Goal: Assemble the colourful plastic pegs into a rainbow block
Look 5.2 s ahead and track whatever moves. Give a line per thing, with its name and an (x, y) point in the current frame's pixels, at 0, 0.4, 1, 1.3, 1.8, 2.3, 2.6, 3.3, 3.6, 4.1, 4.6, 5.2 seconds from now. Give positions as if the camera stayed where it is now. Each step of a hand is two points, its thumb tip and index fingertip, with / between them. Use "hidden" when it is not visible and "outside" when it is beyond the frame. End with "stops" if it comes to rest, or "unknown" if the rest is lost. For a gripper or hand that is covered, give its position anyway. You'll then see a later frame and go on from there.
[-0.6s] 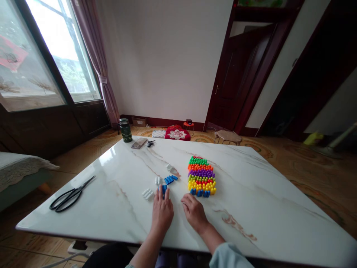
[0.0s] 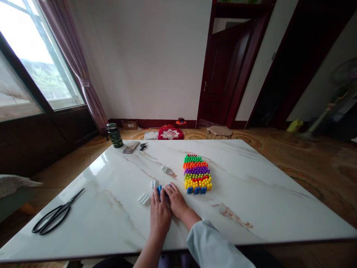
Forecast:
blue peg cluster: (168, 192) (170, 200) (171, 205) (171, 205) (174, 202) (212, 196) (211, 191) stops
blue peg cluster: (160, 189) (160, 189) (160, 189) (160, 189) (160, 189) (160, 189) (160, 189) (160, 189) (160, 193) (167, 189) (168, 197) (168, 197)
right hand: (168, 195)/(163, 191) (172, 208)/(166, 202) (171, 208)/(170, 206) (175, 207)/(171, 204) (180, 203)/(174, 201) (217, 197)/(214, 192) (217, 193)/(214, 187) (214, 196)/(211, 194) (184, 207)/(175, 199) (171, 199)/(165, 190) (171, 201)/(169, 196) (169, 202)/(167, 193)

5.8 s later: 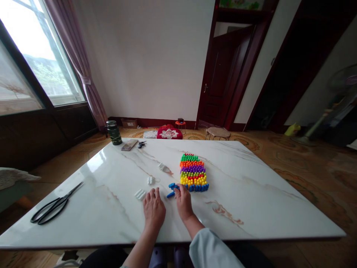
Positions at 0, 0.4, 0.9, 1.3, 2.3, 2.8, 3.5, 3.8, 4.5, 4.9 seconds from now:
single blue peg: (171, 194) (171, 194) (171, 194) (169, 197) (195, 192) (192, 190) (192, 190) (192, 190) (192, 190) hidden
blue peg cluster: (174, 187) (186, 193) stops
blue peg cluster: hidden hidden hidden hidden hidden hidden (168, 201) (172, 205) (198, 191) (197, 191)
right hand: (176, 188)/(174, 187) (189, 194)/(188, 192) (186, 199)/(186, 199) (175, 198)/(168, 192) (196, 194)/(195, 191) (193, 198)/(190, 197) (171, 204)/(169, 199) (177, 209)/(174, 205) (204, 192)/(199, 188) (201, 200)/(196, 195)

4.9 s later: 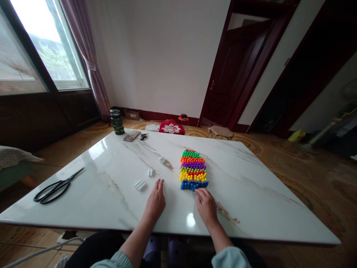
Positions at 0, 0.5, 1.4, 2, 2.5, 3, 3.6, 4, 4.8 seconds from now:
white peg cluster: (163, 160) (163, 160) (163, 160) (177, 193) (186, 205) (187, 203) (186, 197) (190, 192) (187, 191)
left hand: (158, 195)/(163, 180) (156, 197)/(162, 184) (166, 168)/(166, 161) (177, 194)/(177, 192) (187, 208)/(186, 202) (186, 206)/(187, 199) (183, 199)/(180, 198) (179, 194)/(176, 199) (179, 194)/(176, 200)
right hand: (200, 196)/(195, 191) (189, 202)/(185, 199) (189, 205)/(185, 196) (185, 203)/(184, 190) (189, 210)/(182, 196) (190, 207)/(185, 196) (189, 200)/(189, 199) (196, 193)/(192, 192) (192, 203)/(185, 196)

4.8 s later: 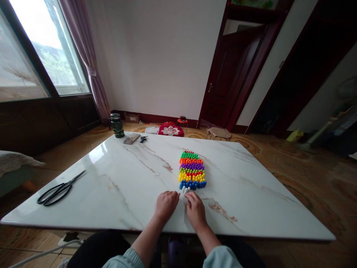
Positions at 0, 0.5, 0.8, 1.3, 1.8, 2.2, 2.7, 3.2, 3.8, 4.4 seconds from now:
white peg cluster: (186, 191) (185, 190) (184, 191) (185, 194) (186, 196) (186, 197) (197, 185) (187, 147) (184, 150) (183, 151)
left hand: (178, 194)/(176, 200) (178, 194)/(175, 200) (178, 194)/(175, 200) (178, 194)/(175, 200) (178, 194)/(176, 201) (178, 195)/(176, 201) (163, 159)/(168, 163) (170, 156)/(172, 159) stops
right hand: (191, 202)/(184, 196) (190, 200)/(187, 188) (190, 199)/(186, 186) (188, 199)/(185, 190) (188, 199)/(189, 199) (190, 200)/(188, 195) (200, 187)/(200, 185) (189, 147)/(189, 146) (186, 150)/(185, 150) (174, 149)/(173, 151)

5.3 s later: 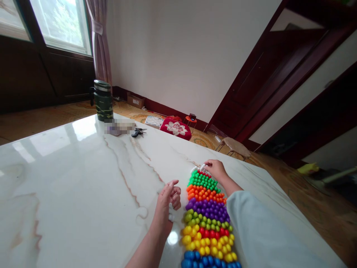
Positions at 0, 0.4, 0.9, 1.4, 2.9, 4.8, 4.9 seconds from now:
white peg cluster: hidden hidden (172, 210) (183, 184) hidden hidden hidden
left hand: (175, 183)/(177, 182) (176, 183)/(178, 182) (172, 182)/(175, 180) (167, 181)/(174, 178) (171, 182)/(176, 179) outside unknown
right hand: (205, 167)/(203, 166) (202, 169)/(200, 168) (187, 173)/(184, 173) (189, 182)/(187, 180) (197, 166)/(193, 164) unknown

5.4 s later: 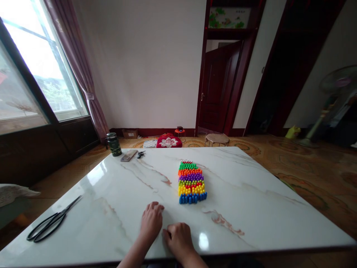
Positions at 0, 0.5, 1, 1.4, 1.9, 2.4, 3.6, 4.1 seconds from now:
left hand: (157, 214)/(162, 207) (164, 205)/(163, 195) (165, 205)/(163, 195) (165, 205)/(164, 194) (165, 205)/(164, 194) (165, 205)/(164, 195) (166, 205)/(164, 194) (167, 215)/(165, 202)
right hand: (166, 231)/(167, 239) (169, 223)/(173, 239) (185, 182)/(189, 175) (184, 191)/(191, 180) (185, 195)/(192, 184) (184, 197)/(192, 186) (181, 227)/(177, 227) (183, 233)/(177, 230)

